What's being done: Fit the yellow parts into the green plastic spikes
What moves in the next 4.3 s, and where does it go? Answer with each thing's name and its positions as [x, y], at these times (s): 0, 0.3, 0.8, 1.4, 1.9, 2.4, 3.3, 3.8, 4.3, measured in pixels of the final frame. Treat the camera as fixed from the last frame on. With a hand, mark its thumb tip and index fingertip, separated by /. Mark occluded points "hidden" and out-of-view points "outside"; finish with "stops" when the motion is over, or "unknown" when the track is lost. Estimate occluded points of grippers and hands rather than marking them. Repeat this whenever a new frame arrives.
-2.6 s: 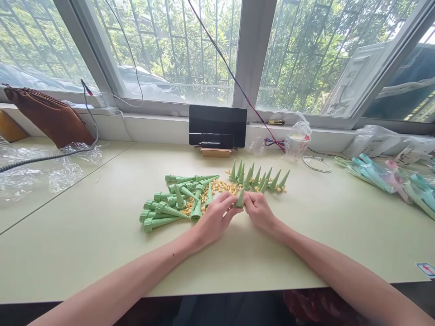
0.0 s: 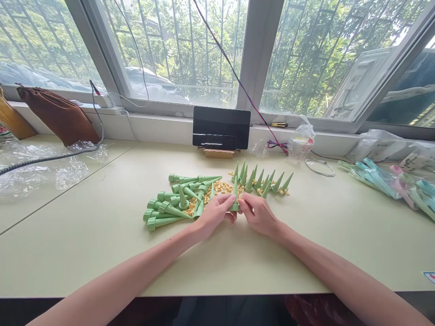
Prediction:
green plastic spike: [235, 197] [234, 195] [232, 199] [228, 199] [228, 206] stops
left hand: [238, 195]/[240, 210] [239, 197]/[236, 209] [238, 205]/[236, 195] [236, 209]/[232, 208] [253, 244]/[241, 252] [252, 243]/[240, 251] [252, 243]/[240, 250] [251, 240]/[242, 248] [235, 202]/[237, 203]
right hand: [240, 200]/[246, 212] [238, 202]/[245, 210] [240, 199]/[244, 209] [244, 196]/[242, 200] [243, 199]/[232, 196] [243, 199]/[233, 197] [241, 201]/[237, 202] [243, 197]/[238, 196] [242, 196]/[237, 193]

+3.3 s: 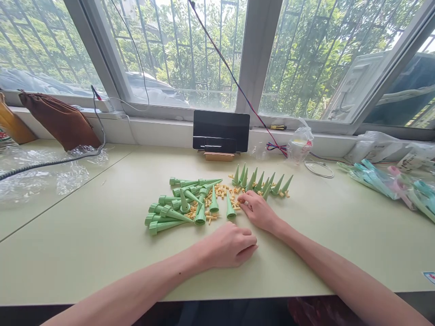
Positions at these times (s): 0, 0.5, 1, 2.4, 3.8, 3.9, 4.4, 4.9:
small yellow plastic valve: [239, 200] [241, 197] [239, 192] [238, 198] [246, 191] stops
left hand: [254, 246]/[242, 253] [253, 242]/[244, 251] [236, 205]/[239, 206] [235, 200]/[239, 204] [241, 214]/[237, 211] [242, 217]/[239, 214] [240, 217]/[240, 218] [242, 207]/[244, 210]
right hand: [242, 203]/[238, 204] [244, 200]/[239, 199] [243, 198]/[238, 195] [241, 201]/[240, 201] [249, 191]/[248, 193] [248, 191]/[248, 193] [246, 192]/[246, 194] [245, 193]/[245, 195]

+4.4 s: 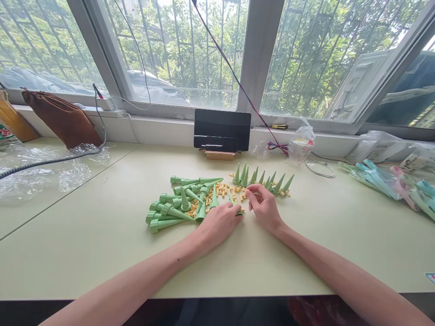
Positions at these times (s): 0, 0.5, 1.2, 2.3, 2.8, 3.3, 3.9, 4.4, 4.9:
green plastic spike: [233, 203] [233, 206] [228, 193] [230, 190] stops
small yellow plastic valve: [245, 191] [244, 192] [245, 192] [246, 191] [244, 192] [243, 194] [239, 198] stops
left hand: [240, 216]/[240, 217] [242, 206]/[245, 209] [236, 195]/[235, 188] [237, 196]/[235, 190] [238, 197]/[237, 193] [240, 198]/[239, 200] stops
right hand: [247, 191]/[247, 192] [246, 192]/[246, 194] [247, 192]/[246, 194] [248, 191]/[246, 195] [246, 192]/[244, 196] [245, 194]/[243, 197] [242, 198]/[239, 199] [242, 198]/[242, 198] [242, 198]/[243, 200]

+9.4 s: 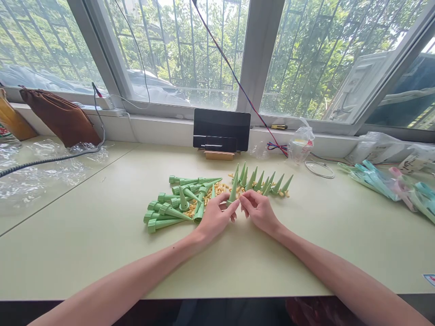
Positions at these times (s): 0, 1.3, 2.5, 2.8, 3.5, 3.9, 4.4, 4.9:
right hand: [241, 197]/[241, 203] [241, 197]/[241, 203] [241, 197]/[245, 209] [242, 195]/[248, 212] [241, 197]/[246, 213] stops

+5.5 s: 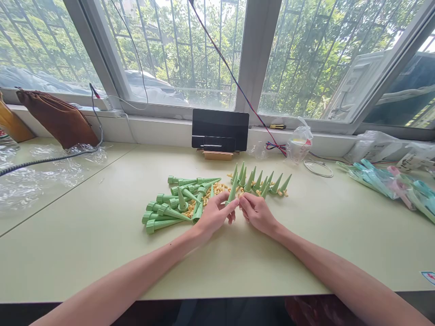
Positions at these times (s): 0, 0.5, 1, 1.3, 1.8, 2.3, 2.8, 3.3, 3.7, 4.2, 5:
right hand: [240, 198]/[246, 211] [240, 197]/[247, 211] [240, 198]/[242, 211] [239, 199]/[240, 210] [237, 201]/[239, 208] [237, 202]/[239, 206] [238, 199]/[240, 209] [240, 197]/[242, 211] [238, 199]/[240, 211] [240, 197]/[243, 213] [240, 197]/[244, 213]

